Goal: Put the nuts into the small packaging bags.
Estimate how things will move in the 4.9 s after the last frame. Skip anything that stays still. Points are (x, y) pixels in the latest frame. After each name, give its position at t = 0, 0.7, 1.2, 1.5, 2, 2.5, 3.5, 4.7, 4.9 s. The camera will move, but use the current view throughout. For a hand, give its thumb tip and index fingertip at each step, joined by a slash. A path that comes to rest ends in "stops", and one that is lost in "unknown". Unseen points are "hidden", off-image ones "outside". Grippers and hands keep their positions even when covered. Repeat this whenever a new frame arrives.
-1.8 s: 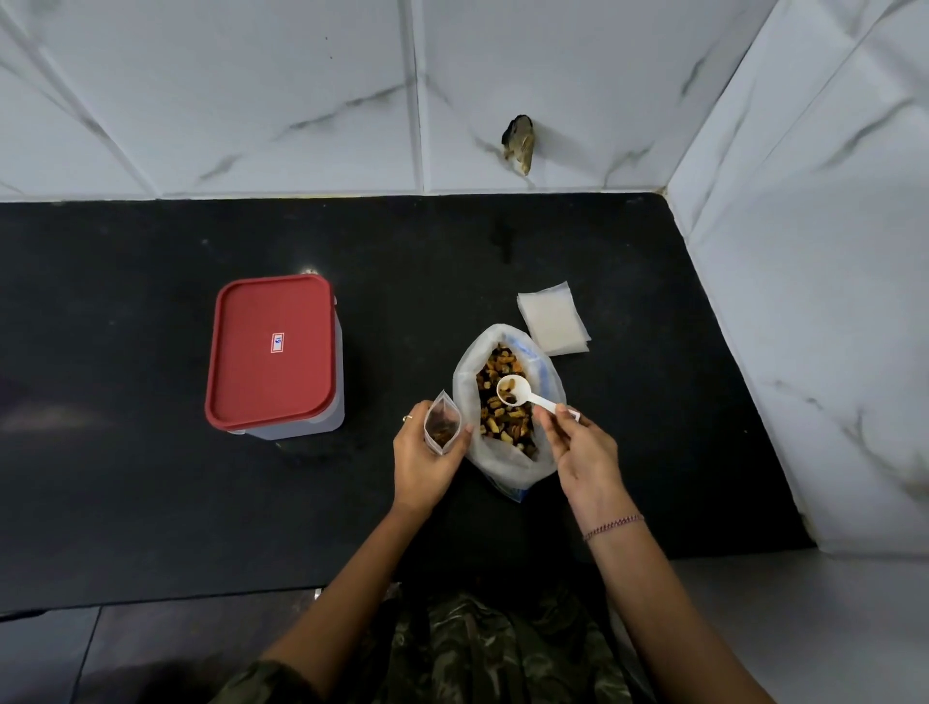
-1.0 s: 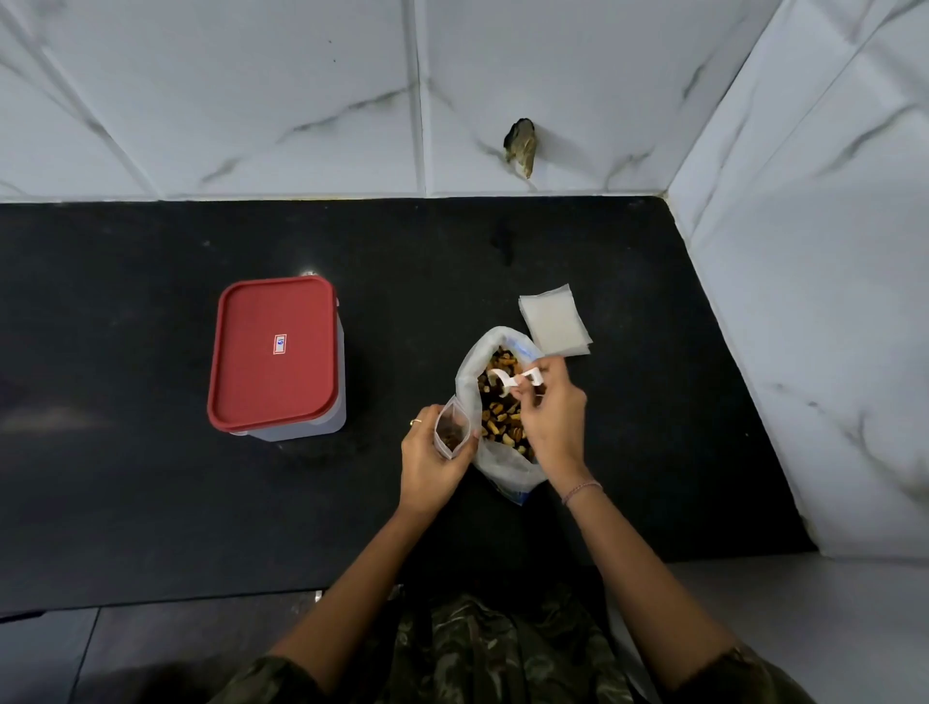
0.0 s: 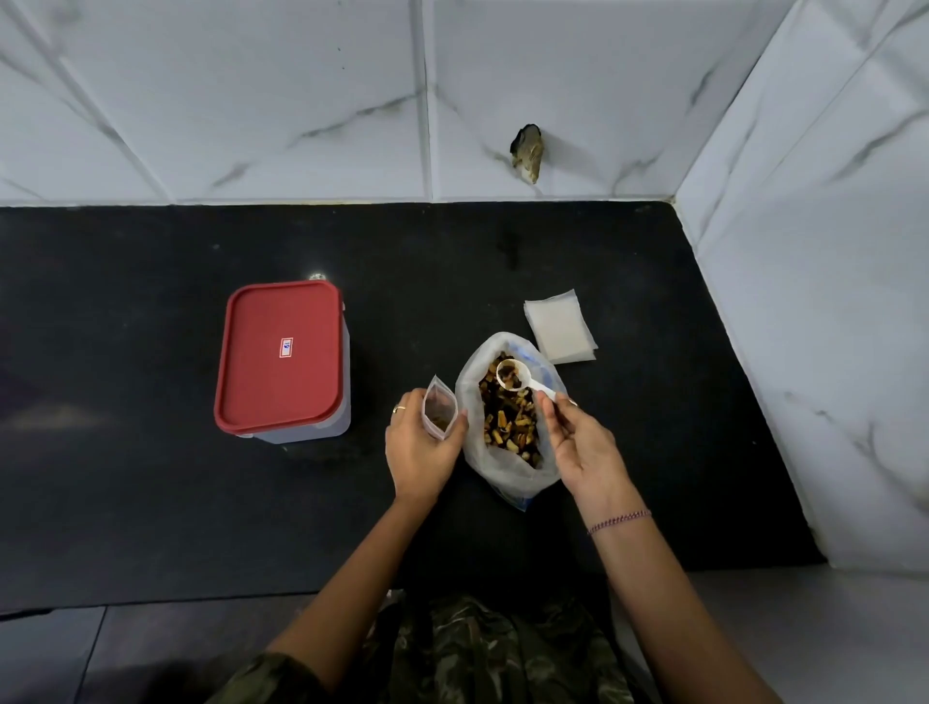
white plastic measuring spoon: (527, 382) (473, 383) (454, 387) (495, 363) (530, 394) (526, 405) (526, 380) (513, 390) (536, 386)
small clear zip bag: (440, 409) (445, 393) (442, 381) (445, 382) (453, 413) (464, 434) (460, 434) (456, 433) (452, 433)
left hand: (466, 409)/(444, 405) (476, 390)/(450, 393) (475, 387)/(451, 388) (471, 387)/(450, 384) (475, 417)/(458, 408) (484, 440)/(465, 418) (481, 441)/(463, 404) stops
right hand: (550, 395)/(544, 393) (492, 378)/(506, 372) (478, 406)/(478, 398) (514, 379)/(527, 376) (540, 400)/(535, 383) (545, 394)/(538, 388) (547, 382)/(535, 380) (538, 398)/(524, 393) (561, 384)/(549, 379)

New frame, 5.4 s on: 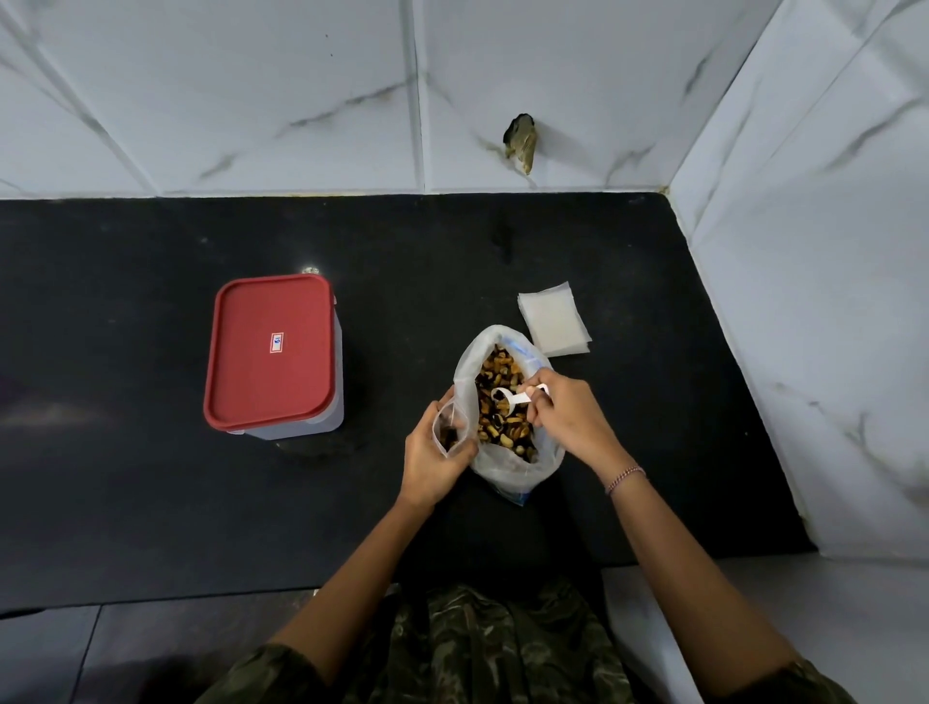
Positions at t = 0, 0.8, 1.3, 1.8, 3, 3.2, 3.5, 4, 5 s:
white plastic measuring spoon: (515, 398) (532, 393) (523, 371) (493, 363) (476, 365) (464, 372) (465, 375) (438, 406) (429, 432)
small clear zip bag: (449, 428) (447, 418) (447, 384) (459, 376) (446, 366) (444, 367) (437, 368) (395, 360) (407, 371)
left hand: (480, 437)/(460, 396) (475, 428)/(451, 385) (476, 390)/(452, 379) (489, 375)/(461, 371) (478, 370)/(453, 364) (473, 378)/(452, 365) (471, 371)/(444, 353) (418, 360)/(405, 354) (419, 385)/(432, 340)
right hand: (530, 389)/(517, 388) (561, 397)/(548, 395) (557, 380)/(541, 373) (528, 367)/(510, 363) (505, 380)/(495, 371) (491, 385)/(492, 377) (489, 395)/(492, 392) (450, 439)/(448, 422) (459, 357)/(455, 319)

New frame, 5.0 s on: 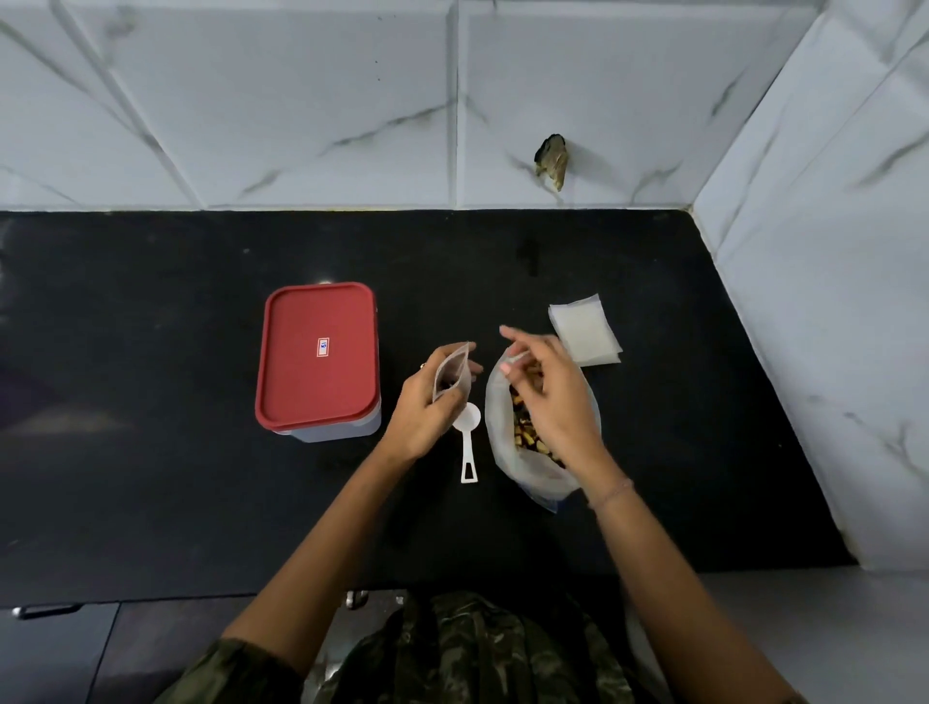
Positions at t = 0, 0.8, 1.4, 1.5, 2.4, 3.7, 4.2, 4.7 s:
small clear zip bag: (453, 375) (470, 339) (465, 301) (464, 300) (466, 306) (461, 300) (449, 299) (430, 299)
left hand: (466, 388)/(476, 346) (447, 314)/(472, 317) (431, 286)/(452, 287) (427, 283)/(446, 285) (452, 279)/(452, 283) (430, 293)/(446, 295) (440, 313)/(439, 313) (420, 332)/(395, 301)
right hand: (505, 361)/(500, 325) (494, 302)/(491, 307) (449, 310)/(451, 309) (451, 307)/(447, 305) (477, 279)/(470, 282) (487, 268)/(471, 287) (445, 313)/(452, 309) (429, 315)/(437, 312)

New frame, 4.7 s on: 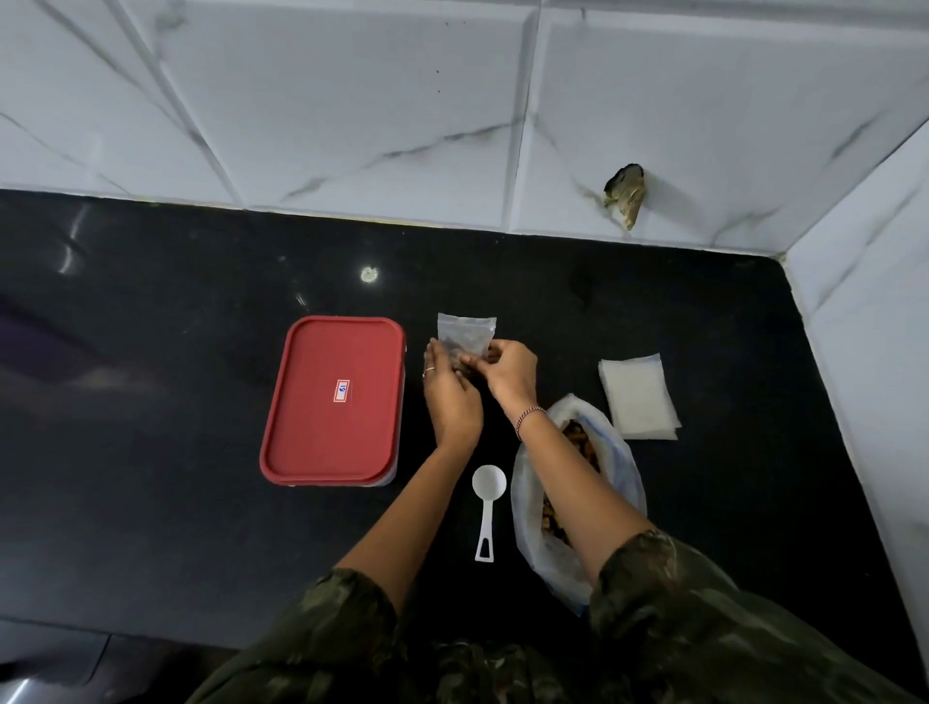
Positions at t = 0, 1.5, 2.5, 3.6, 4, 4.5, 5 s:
small clear zip bag: (639, 398) (639, 398) (638, 395) (548, 397) (530, 395) (527, 382) (492, 424)
left hand: (451, 376)/(428, 337) (603, 381)/(612, 368) (621, 378)/(612, 343) (543, 378)/(547, 384) (519, 377)/(515, 379) (524, 380)/(513, 361) (526, 439)/(513, 390)
right hand: (464, 357)/(472, 353) (661, 396)/(676, 378) (641, 406)/(665, 378) (552, 391)/(556, 392) (520, 373)/(559, 352) (535, 391)/(531, 370) (487, 427)/(489, 397)

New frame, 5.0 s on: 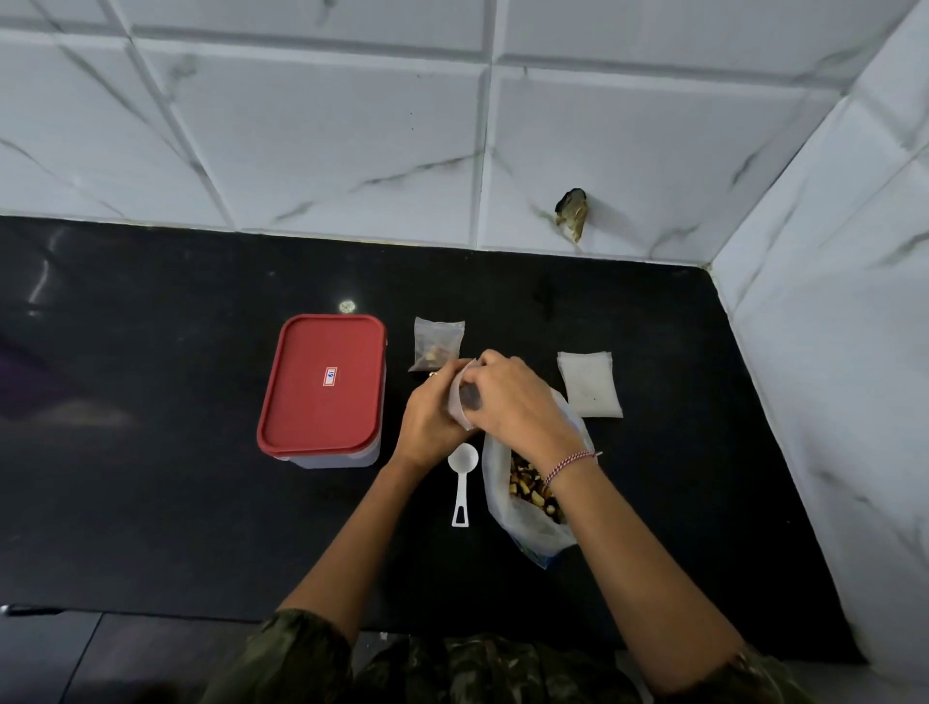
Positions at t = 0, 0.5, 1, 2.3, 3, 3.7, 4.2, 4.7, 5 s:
white plastic measuring spoon: (462, 482) (462, 482) (461, 469) (561, 458) (539, 465) (546, 461) (547, 440) (521, 413) (515, 414)
small clear zip bag: (463, 396) (438, 417) (427, 437) (482, 475) (484, 472) (483, 470) (472, 444) (480, 420) (481, 416)
left hand: (492, 410)/(480, 369) (481, 430)/(451, 412) (475, 454)/(443, 431) (516, 497)/(485, 453) (520, 492)/(500, 472) (520, 494)/(501, 467) (513, 463)/(488, 432) (519, 429)/(484, 410) (509, 420)/(482, 417)
right hand: (458, 396)/(460, 374) (463, 459)/(464, 443) (451, 486)/(455, 481) (570, 468)/(568, 449) (558, 476)/(549, 472) (552, 459)/(543, 460) (560, 442)/(554, 437) (538, 418)/(532, 407) (530, 414)/(523, 404)

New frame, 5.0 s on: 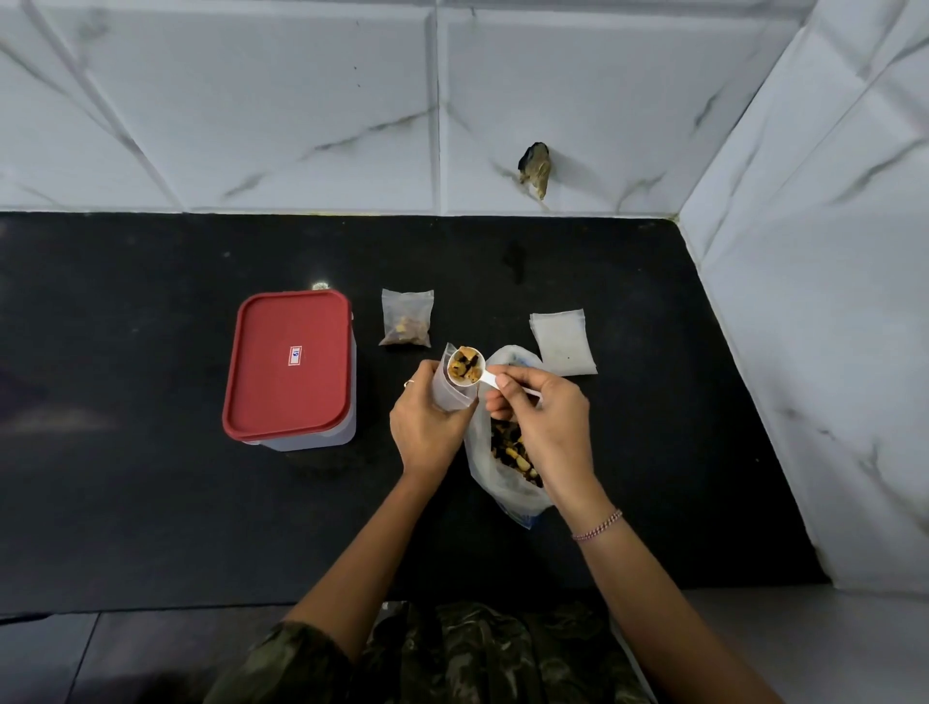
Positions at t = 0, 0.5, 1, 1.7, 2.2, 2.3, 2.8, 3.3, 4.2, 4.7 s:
white plastic measuring spoon: (485, 377) (475, 369) (522, 359) (513, 404) (517, 406) (516, 412) (517, 420) (509, 428) (533, 407) (482, 407)
small clear zip bag: (453, 383) (461, 375) (453, 376) (464, 407) (460, 408) stops
left hand: (481, 384)/(455, 384) (492, 385)/(461, 365) (490, 381)/(457, 368) (493, 423)/(464, 400) (490, 419)/(465, 402) (489, 420)/(466, 401) (489, 422)/(469, 404) (490, 421)/(474, 400) (496, 420)/(460, 400) (490, 407)/(456, 392)
right hand: (500, 375)/(492, 367) (481, 401)/(481, 380) (534, 370)/(529, 349) (531, 455)/(515, 412) (527, 412)/(518, 391) (520, 419)/(516, 401) (527, 418)/(518, 411) (519, 423)/(507, 421) (544, 419)/(534, 406) (498, 410)/(485, 389)

